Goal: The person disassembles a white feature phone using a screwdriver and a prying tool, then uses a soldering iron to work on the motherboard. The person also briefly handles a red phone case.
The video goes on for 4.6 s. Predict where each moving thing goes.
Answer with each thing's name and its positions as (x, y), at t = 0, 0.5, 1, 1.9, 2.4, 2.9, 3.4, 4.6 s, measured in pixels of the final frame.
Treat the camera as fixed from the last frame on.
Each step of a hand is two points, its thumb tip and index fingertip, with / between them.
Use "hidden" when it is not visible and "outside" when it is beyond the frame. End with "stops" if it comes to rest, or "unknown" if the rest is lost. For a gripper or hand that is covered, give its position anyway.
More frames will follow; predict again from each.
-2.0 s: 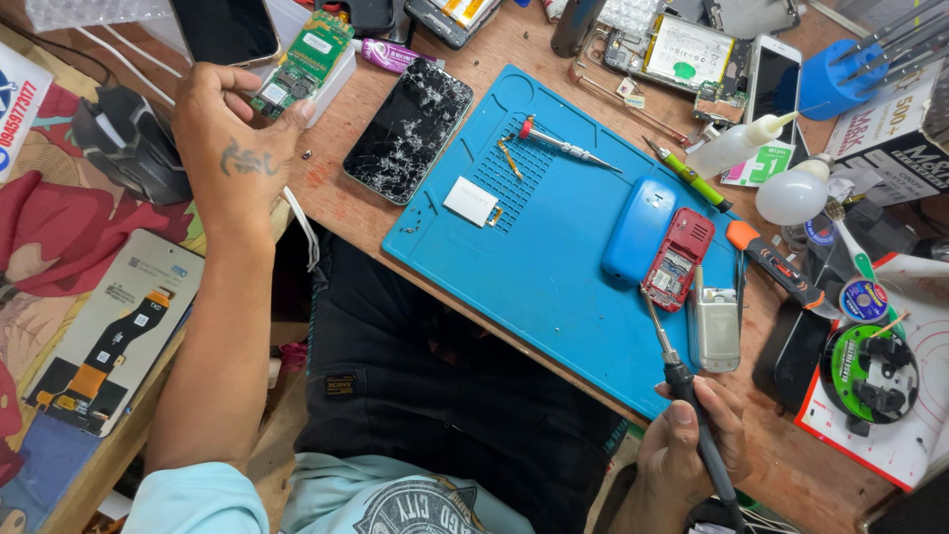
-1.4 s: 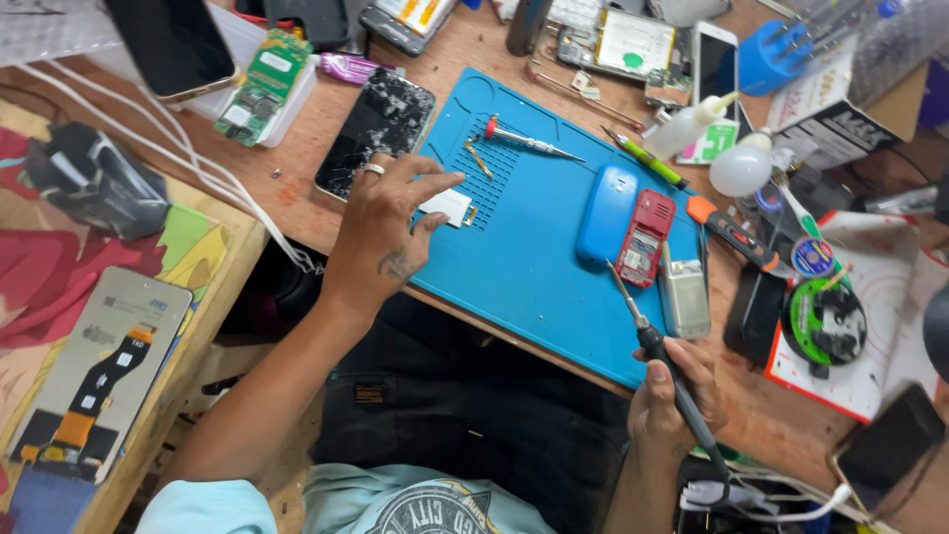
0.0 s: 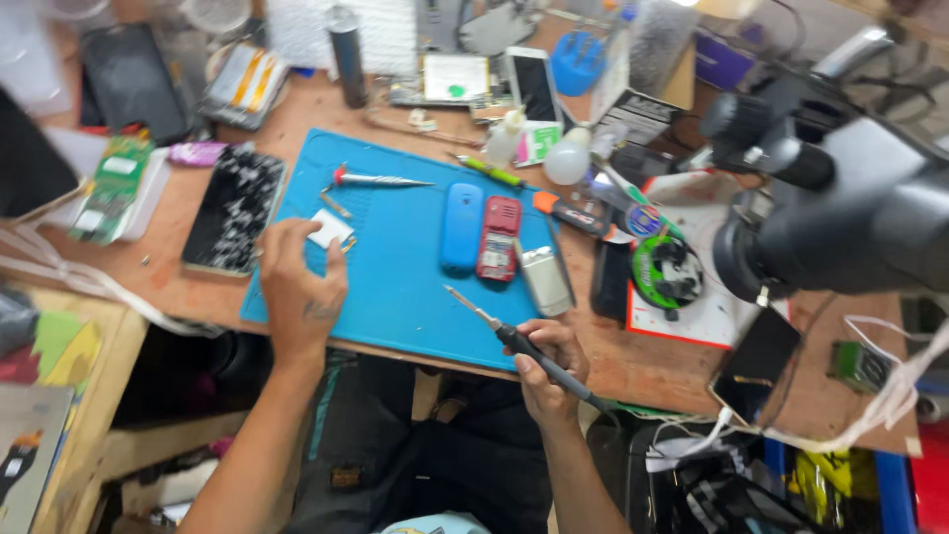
soldering iron: (526, 349) outside hidden hidden hidden hidden hidden hidden
red feature phone: (500, 237) (500, 237) (500, 237) (500, 237) (500, 237) (500, 237) (509, 230) (391, 284)
silver-white feature phone housing: (546, 279) (546, 279) (546, 279) (546, 279) (546, 279) (546, 279) (558, 265) (527, 275)
left hand: (332, 243)/(316, 226) (324, 259)/(324, 254) (302, 263)/(302, 261) (315, 259)/(313, 250) (324, 262)/(322, 253) (323, 259)/(321, 250) (324, 256)/(320, 250) (276, 266)/(274, 261)
right hand: (521, 358)/(533, 337) outside outside (875, 159)/(873, 146) (781, 348)/(771, 352) (489, 288)/(512, 255) (498, 274)/(512, 258) (463, 306)/(467, 297)

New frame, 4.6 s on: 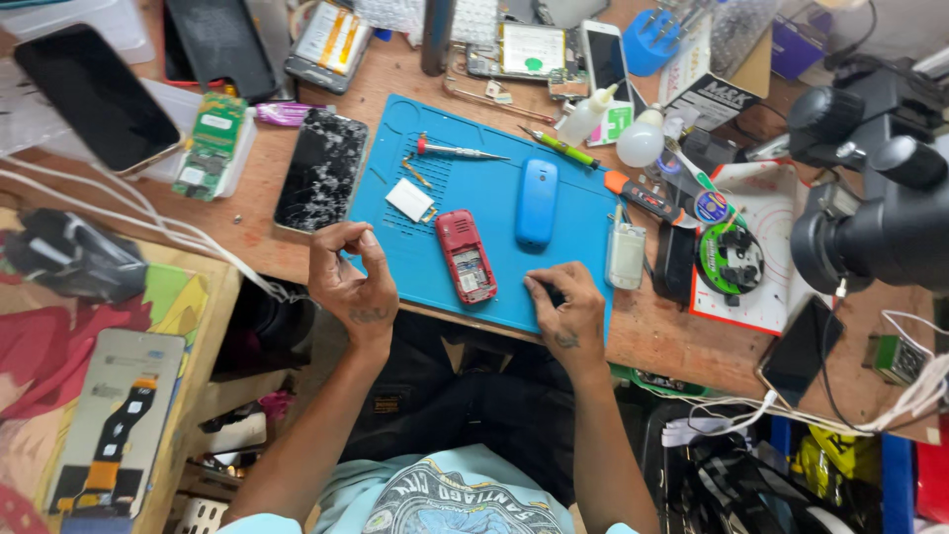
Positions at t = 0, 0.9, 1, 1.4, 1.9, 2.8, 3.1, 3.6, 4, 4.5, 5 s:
yellow-green screwdriver: (560, 147) (560, 147) (560, 147) (560, 147) (596, 164) (527, 271) (575, 239) (697, 149) (713, 38) (706, 31) (701, 24)
left hand: (364, 233)/(362, 228) (345, 302)/(341, 297) (397, 297)/(392, 285) (492, 306)/(461, 214) (483, 312)/(456, 209) (490, 305)/(459, 216) (493, 303)/(461, 218) (492, 298)/(468, 228) (492, 299)/(468, 229) stops
right hand: (530, 281)/(533, 272) (430, 240)/(416, 225) (501, 220)/(495, 205) (581, 179)/(587, 154) (600, 174)/(615, 165) (527, 275)/(541, 252) (569, 237)/(589, 211) (707, 145)/(735, 124) (725, 16)/outside (727, 0)/outside outside

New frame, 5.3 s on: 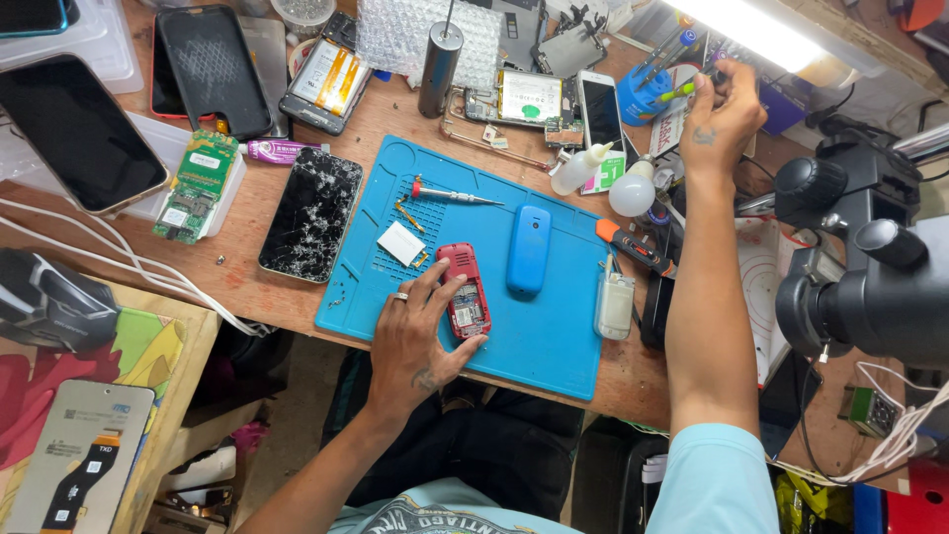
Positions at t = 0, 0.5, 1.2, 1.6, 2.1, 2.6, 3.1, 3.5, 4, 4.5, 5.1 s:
yellow-green screwdriver: (687, 89) (669, 67) (654, 74) (654, 74) (654, 74) hidden hidden hidden hidden hidden hidden
red-capped silver screwdriver: (452, 196) (452, 196) (452, 196) (453, 195) (523, 200) (516, 302) (506, 308) (507, 318) (505, 323) (504, 319) (507, 315)
left hand: (483, 343)/(460, 279) (482, 342)/(460, 279) (480, 340)/(466, 284) (483, 341)/(460, 281) (478, 341)/(455, 276) (474, 340)/(459, 306) (471, 338)/(465, 314) stops
right hand: (701, 46)/(725, 23) (668, 82)/outside (607, 269)/(608, 254) (465, 206)/(463, 189) (522, 232)/(544, 201) (503, 319)/(542, 281) (494, 324)/(524, 291) (487, 329)/(522, 309) (491, 332)/(519, 317) (492, 340)/(524, 313) (496, 334)/(526, 309)

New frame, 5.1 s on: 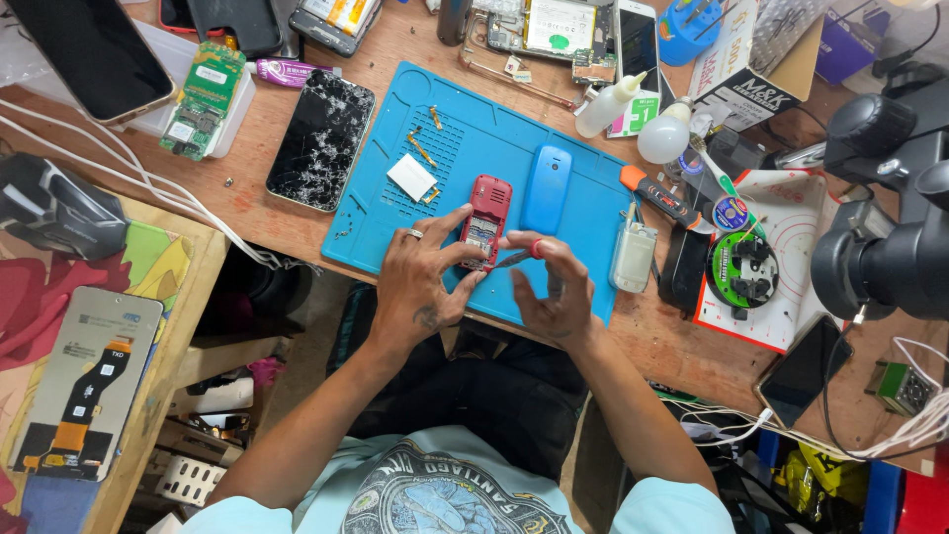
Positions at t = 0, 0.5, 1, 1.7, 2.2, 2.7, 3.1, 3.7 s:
right hand: (506, 277)/(538, 249) (512, 267)/(548, 244) (518, 262)/(560, 237) stops

